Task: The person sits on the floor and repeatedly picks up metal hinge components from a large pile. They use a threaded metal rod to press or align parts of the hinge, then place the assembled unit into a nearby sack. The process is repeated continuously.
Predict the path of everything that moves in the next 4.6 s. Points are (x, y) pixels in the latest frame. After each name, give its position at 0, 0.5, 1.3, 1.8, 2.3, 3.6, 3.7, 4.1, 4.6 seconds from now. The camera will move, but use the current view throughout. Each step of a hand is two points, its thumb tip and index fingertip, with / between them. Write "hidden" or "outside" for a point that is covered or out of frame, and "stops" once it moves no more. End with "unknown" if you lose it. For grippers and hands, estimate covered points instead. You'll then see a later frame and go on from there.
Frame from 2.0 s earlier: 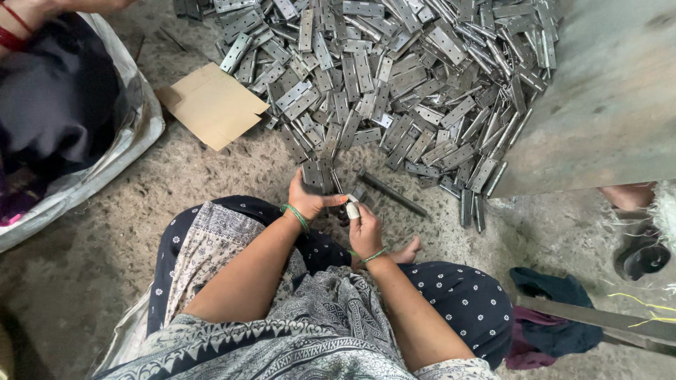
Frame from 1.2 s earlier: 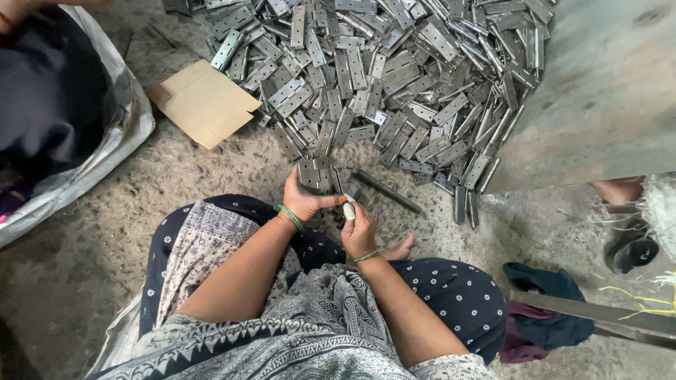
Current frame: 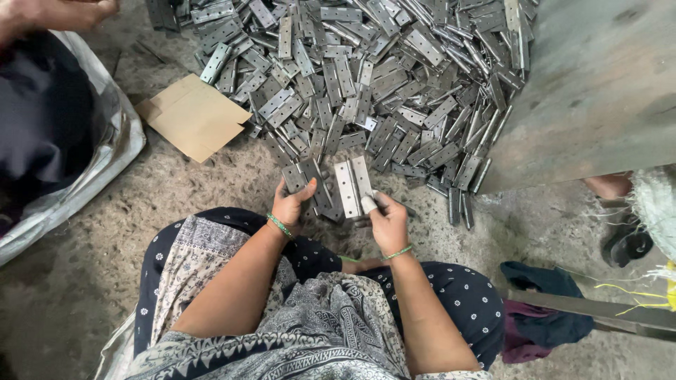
stack of steel hinges: (304, 180) (298, 183) (287, 180) (290, 177) (292, 172) (297, 173) (297, 173) (302, 174) (310, 176)
steel hinge: (454, 206) (454, 206) (454, 206) (461, 205) (392, 163) (350, 200) (353, 203) (348, 196) (344, 191)
left hand: (313, 186)/(307, 173) (312, 188)/(308, 173) (294, 177)/(294, 173) (297, 177)/(295, 171) (301, 172)/(297, 164) (306, 176)/(301, 168) (307, 176)/(300, 167) (319, 181)/(309, 168) (334, 190)/(320, 171)
right hand: (364, 200)/(361, 191) (331, 216)/(332, 201) (460, 221)/(479, 209) (463, 212)/(469, 213) (404, 179)/(391, 179) (352, 213)/(353, 209) (354, 214)/(353, 212) (357, 207)/(354, 204) (353, 206)/(353, 193)

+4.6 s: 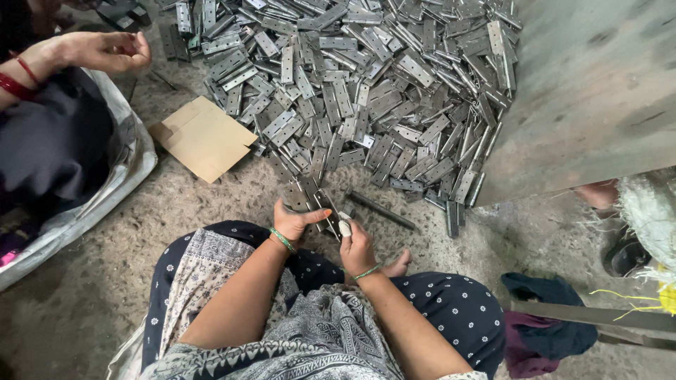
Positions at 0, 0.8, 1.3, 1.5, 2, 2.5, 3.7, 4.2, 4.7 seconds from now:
stack of steel hinges: (302, 199) (303, 205) (301, 207) (299, 202) (296, 203) (290, 211) (325, 208) (309, 215) (302, 212)
steel hinge: (334, 213) (342, 221) (344, 201) hidden hidden hidden hidden hidden hidden
steel hinge: (465, 186) (465, 186) (465, 186) (465, 186) (465, 186) (468, 193) (333, 206) hidden hidden
left hand: (325, 212)/(311, 194) (325, 221)/(320, 200) (304, 208)/(301, 201) (285, 199)/(294, 198) (286, 193)/(294, 184) (295, 207)/(298, 202) (313, 201)/(325, 192) (294, 192)/(315, 199) (296, 203)/(303, 199)
right hand: (345, 228)/(345, 215) (347, 231)/(345, 224) (363, 218)/(363, 202) (303, 240)/(308, 219) (421, 194)/(429, 185) (449, 196)/(464, 200) (348, 210)/(345, 204) (436, 201)/(442, 192) (450, 239)/(453, 228)

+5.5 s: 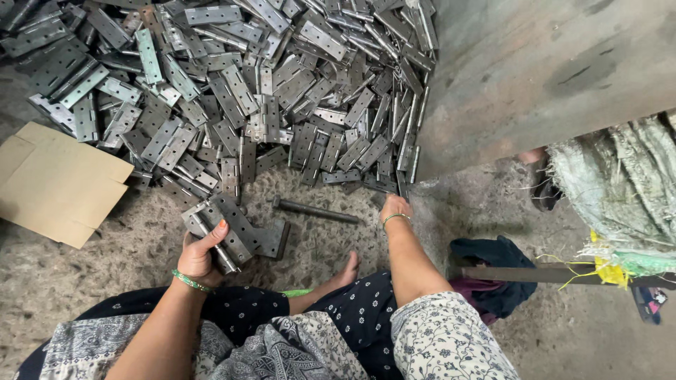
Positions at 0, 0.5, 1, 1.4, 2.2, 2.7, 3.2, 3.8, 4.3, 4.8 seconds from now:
stack of steel hinges: (220, 231) (224, 234) (237, 252) (245, 251) (244, 239) (261, 231) (276, 218) (258, 233) (265, 231) (266, 230)
long threaded metal bolt: (316, 211) (316, 211) (316, 211) (316, 211) (316, 211) (316, 211) (316, 211) (311, 208) (300, 200) (298, 223)
steel hinge: (384, 190) (352, 187) (219, 272) (219, 284) hidden hidden hidden hidden hidden hidden
left hand: (225, 224)/(227, 211) (238, 226)/(234, 217) (246, 233)/(250, 224) (239, 241)/(252, 230) (228, 232)/(249, 222) (274, 228)/(262, 211) (289, 237)/(267, 209) (273, 243)/(261, 219) stops
right hand: (391, 198)/(392, 200) (357, 195)/(356, 180) (273, 273)/(259, 271) (279, 253)/(264, 256) (275, 245)/(271, 210) (275, 250)/(271, 223) (289, 238)/(289, 215) (297, 224)/(298, 201) (326, 213)/(329, 202) (312, 251)/(305, 243)

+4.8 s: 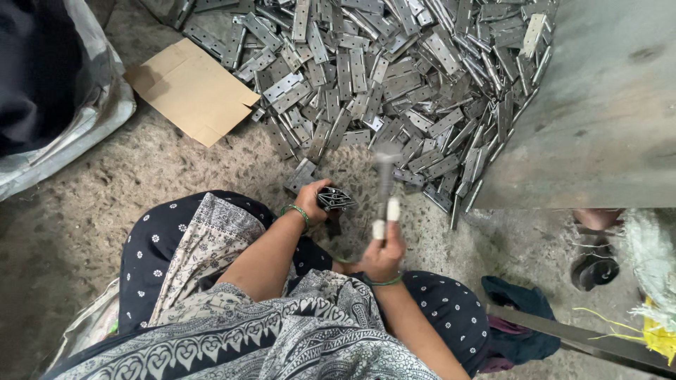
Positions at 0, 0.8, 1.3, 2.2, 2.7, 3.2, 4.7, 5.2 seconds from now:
stack of steel hinges: (334, 198) (334, 199) (334, 199) (335, 198) (327, 196) (333, 200) (159, 146) hidden
long threaded metal bolt: (384, 195) (353, 189) (367, 195) (372, 196) (333, 200) (356, 190) hidden hidden
left hand: (337, 211)/(334, 186) (335, 213)/(334, 190) (336, 213)/(335, 190) (337, 212)/(335, 190) (332, 210)/(332, 192) (335, 213)/(333, 193) (138, 153)/(148, 130) unknown
right hand: (381, 227)/(378, 217) (359, 235)/(361, 222) (364, 233)/(367, 221) (370, 227)/(371, 214) (351, 226)/(358, 212) (361, 222)/(369, 209) unknown

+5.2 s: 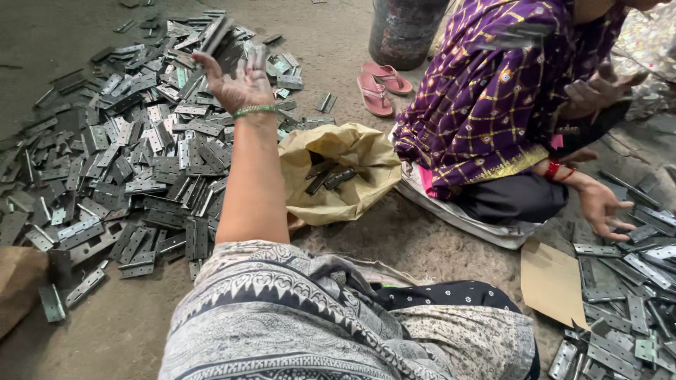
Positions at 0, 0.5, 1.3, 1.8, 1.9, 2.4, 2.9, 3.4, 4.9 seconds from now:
left hand: (203, 54)/(224, 48) (512, 207)/(515, 207) outside outside outside outside outside outside outside

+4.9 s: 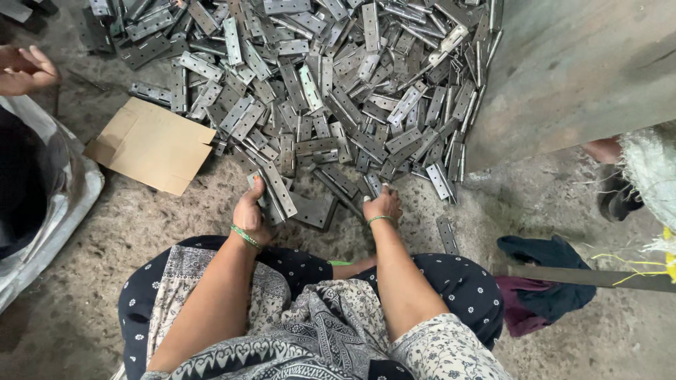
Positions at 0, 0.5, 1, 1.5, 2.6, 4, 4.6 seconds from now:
steel hinge: (275, 192) (269, 185) (277, 192) (247, 180) (249, 179) (246, 182) (244, 186)
steel hinge: (374, 186) (369, 186) (291, 209) (260, 172) hidden hidden hidden
steel hinge: (318, 148) (318, 148) (318, 148) (318, 148) (302, 155) hidden hidden
steel hinge: hidden hidden hidden hidden hidden (342, 171) (308, 224)
left hand: (262, 178)/(273, 177) (290, 196)/(283, 186) (294, 187)/(296, 185) (267, 181)/(267, 166) (263, 177)/(261, 171) (276, 191)/(266, 178) (273, 191)/(260, 180)
right hand: (366, 198)/(385, 187) (371, 195)/(379, 189) (287, 220)/(288, 213) (330, 167)/(331, 146) (310, 152)/(299, 147) (352, 185)/(351, 172) (327, 231)/(322, 214)

